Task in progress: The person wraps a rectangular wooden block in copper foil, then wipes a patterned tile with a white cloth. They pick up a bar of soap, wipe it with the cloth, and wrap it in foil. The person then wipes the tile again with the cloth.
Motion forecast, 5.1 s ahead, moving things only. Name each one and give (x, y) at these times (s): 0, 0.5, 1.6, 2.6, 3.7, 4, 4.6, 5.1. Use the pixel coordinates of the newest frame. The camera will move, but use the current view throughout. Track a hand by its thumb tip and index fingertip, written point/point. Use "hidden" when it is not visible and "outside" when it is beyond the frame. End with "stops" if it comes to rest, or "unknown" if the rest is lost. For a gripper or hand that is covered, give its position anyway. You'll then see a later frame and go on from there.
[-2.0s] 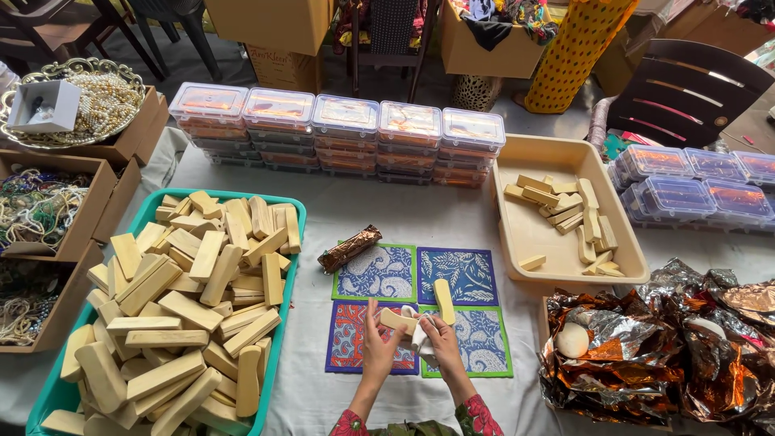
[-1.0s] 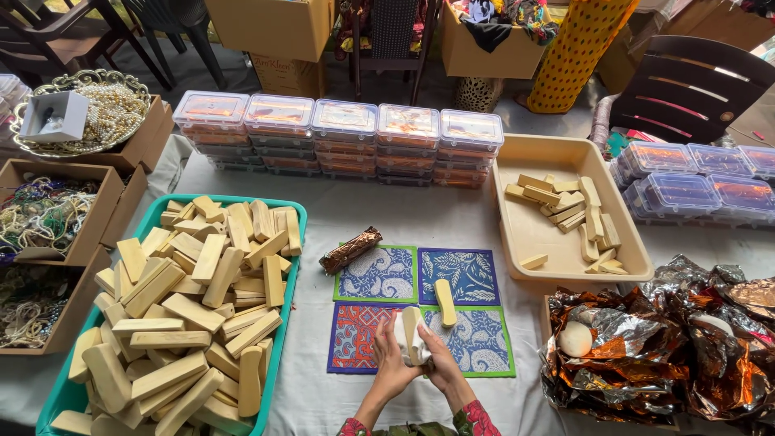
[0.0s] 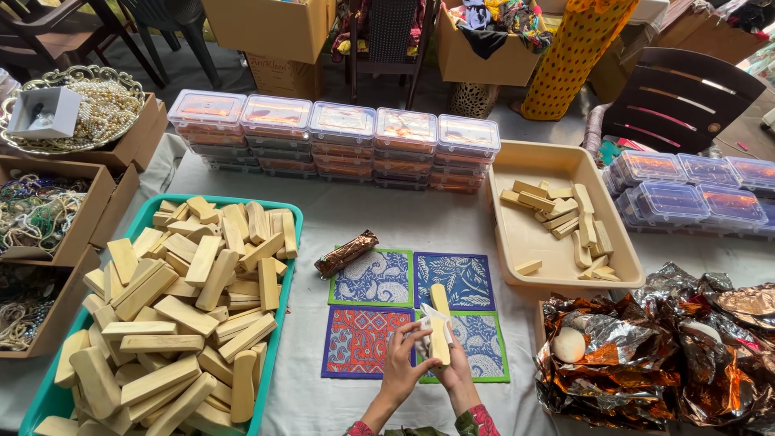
pale wooden block: (440, 342) (410, 321) (408, 328) (423, 334) (443, 338) (428, 334) (432, 335) (413, 317)
white cloth: (431, 326) (419, 346) (422, 346) (416, 327) (444, 314) (424, 322) (426, 323) (424, 345)
left hand: (441, 364)/(430, 332) (418, 333)/(380, 291) (416, 341)/(380, 294) (431, 363)/(410, 323) (434, 361)/(428, 357) (432, 360)/(409, 328) (434, 366)/(430, 355) (420, 340)/(392, 297)
right hand: (449, 323)/(429, 319) (428, 329)/(416, 324) (427, 332)/(419, 329) (437, 327)/(425, 322) (467, 316)/(455, 306) (447, 325)/(429, 317) (450, 325)/(429, 319) (430, 333)/(422, 327)

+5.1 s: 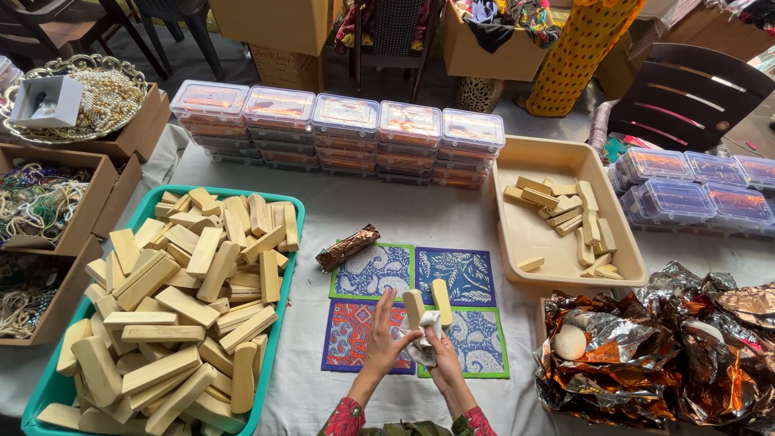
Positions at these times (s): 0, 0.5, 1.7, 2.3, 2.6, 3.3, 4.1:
pale wooden block: (415, 311) (426, 328) (408, 327) stops
pale wooden block: (442, 302) (442, 302) (439, 298) (424, 323) (441, 343) (405, 317) (437, 345)
white cloth: (425, 339) (449, 310) (437, 324) (432, 323) (444, 312) (425, 331) (436, 316)
left hand: (422, 334)/(395, 291) (418, 344)/(414, 327) (402, 333)/(398, 312) (409, 330)/(398, 325) (436, 358)/(431, 344) (403, 331)/(387, 294) (435, 356)/(418, 323)
right hand: (431, 327)/(423, 321) (451, 313)/(449, 307) (446, 312)/(441, 305) (444, 315)/(435, 311) (455, 311)/(444, 306) (432, 321)/(421, 321) (451, 316)/(438, 310)

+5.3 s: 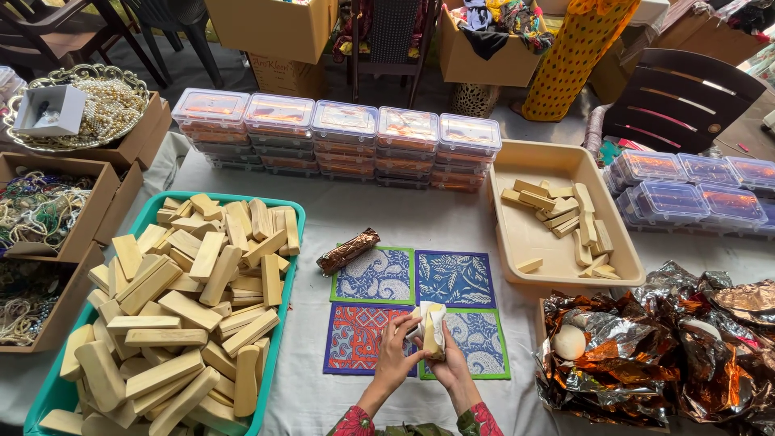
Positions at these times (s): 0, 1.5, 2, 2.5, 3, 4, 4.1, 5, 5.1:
pale wooden block: (432, 333) (406, 307) (437, 341) (417, 312) (411, 322) (402, 317) (402, 319) (418, 316) (410, 316)
white cloth: (434, 321) (418, 334) (455, 325) (418, 331) (427, 333) (416, 337) (424, 333) (417, 334) (413, 337)
left hand: (432, 355)/(421, 320) (418, 337)/(391, 301) (421, 344)/(419, 321) (418, 348)/(401, 311) (409, 324)/(405, 314) (417, 339)/(392, 296) (414, 341)/(388, 296) (422, 361)/(405, 314) (415, 356)/(400, 311)
right hand: (447, 323)/(429, 319) (423, 330)/(419, 320) (467, 322)/(456, 318) (428, 328)/(419, 322) (434, 328)/(424, 324) (421, 335)/(413, 330) (428, 332)/(419, 328) (420, 337)/(420, 325) (415, 339)/(415, 328)

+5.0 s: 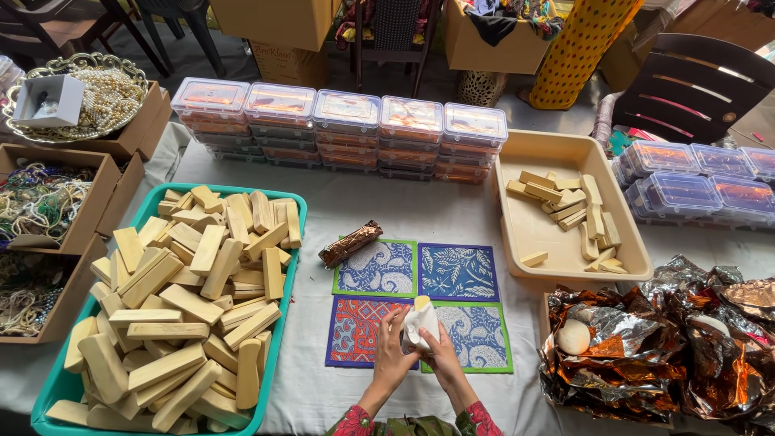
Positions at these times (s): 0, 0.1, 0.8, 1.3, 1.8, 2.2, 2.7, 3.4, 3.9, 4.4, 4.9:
pale wooden block: (408, 323) (408, 323) (408, 323) (408, 323) (408, 323) (408, 323) (404, 322) (401, 333) (416, 314) (428, 330) (424, 330)
pale wooden block: (421, 309) (413, 309) (414, 331) (380, 331) (406, 329) (404, 329) (377, 326) (376, 328) (376, 327) (426, 313) (423, 320)
white cloth: (420, 327) (416, 330) (431, 322) (493, 313) (498, 326) (498, 326) (498, 326) (498, 326) (498, 326) (498, 326) (506, 318)
left hand: (425, 354)/(409, 307) (418, 348)/(403, 304) (407, 326)/(391, 309) (365, 324)/(359, 307) (396, 321)/(390, 302) (406, 333)/(393, 316) (375, 324)/(369, 313) (372, 326)/(370, 316) (374, 326)/(372, 314) (420, 322)/(422, 301) (410, 338)/(418, 309)
right hand: (423, 329)/(423, 317) (418, 332)/(418, 321) (438, 325)/(428, 325) (485, 319)/(503, 303) (411, 344)/(416, 321) (406, 350)/(413, 324) (413, 315)/(421, 299) (407, 335)/(414, 307) (428, 324)/(435, 313) (432, 338)/(441, 314) (479, 329)/(480, 311)

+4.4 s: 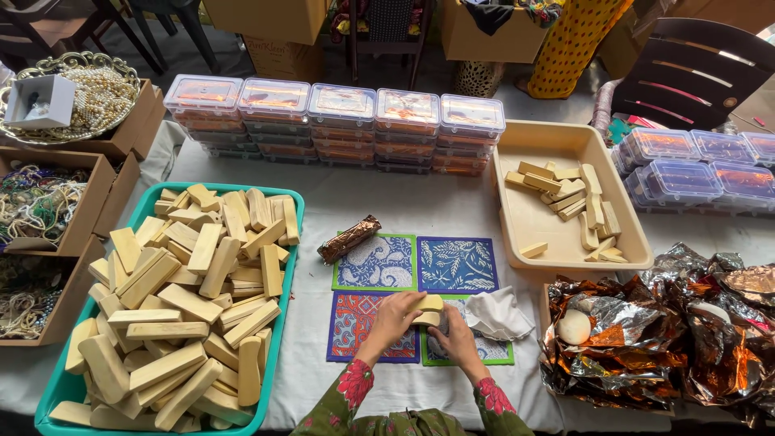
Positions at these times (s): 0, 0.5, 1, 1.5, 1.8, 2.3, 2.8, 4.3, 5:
white cloth: (498, 315) (505, 306) (498, 300) (498, 300) (499, 298) (519, 298) (521, 294) (518, 283) (530, 253)
left hand: (420, 312)/(421, 291) (410, 327)/(417, 299) (402, 325)/(415, 302) (404, 324)/(414, 299) (403, 325)/(414, 299) (434, 358)/(422, 321) (436, 369)/(435, 331) (411, 326)/(396, 293) (400, 313)/(398, 301)
right hand: (431, 327)/(440, 303) (479, 318)/(479, 300) (428, 330)/(420, 301) (433, 322)/(428, 298) (452, 299)/(458, 283) (486, 322)/(493, 304) (489, 316)/(500, 304) (490, 294)/(502, 284) (512, 268)/(540, 246)

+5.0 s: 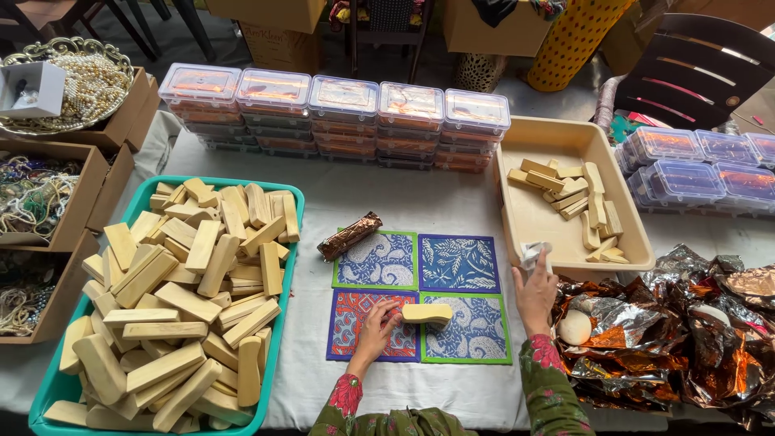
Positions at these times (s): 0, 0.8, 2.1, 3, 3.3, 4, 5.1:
copper and silver foil sheet: (630, 305) (629, 315) (640, 311) (449, 276) (418, 292) (430, 299) (400, 281)
left hand: (400, 314)/(398, 302) (400, 316)/(398, 304) (401, 315)/(399, 305) (392, 298)/(399, 288) (408, 305)/(390, 278) (419, 312)/(404, 278) (394, 320)/(411, 300)
right hand: (513, 269)/(542, 247) (628, 318)/(672, 315) (594, 325)/(601, 319) (452, 322)/(442, 304) (415, 354)/(417, 323) (460, 316)/(457, 298) (433, 325)/(442, 297)

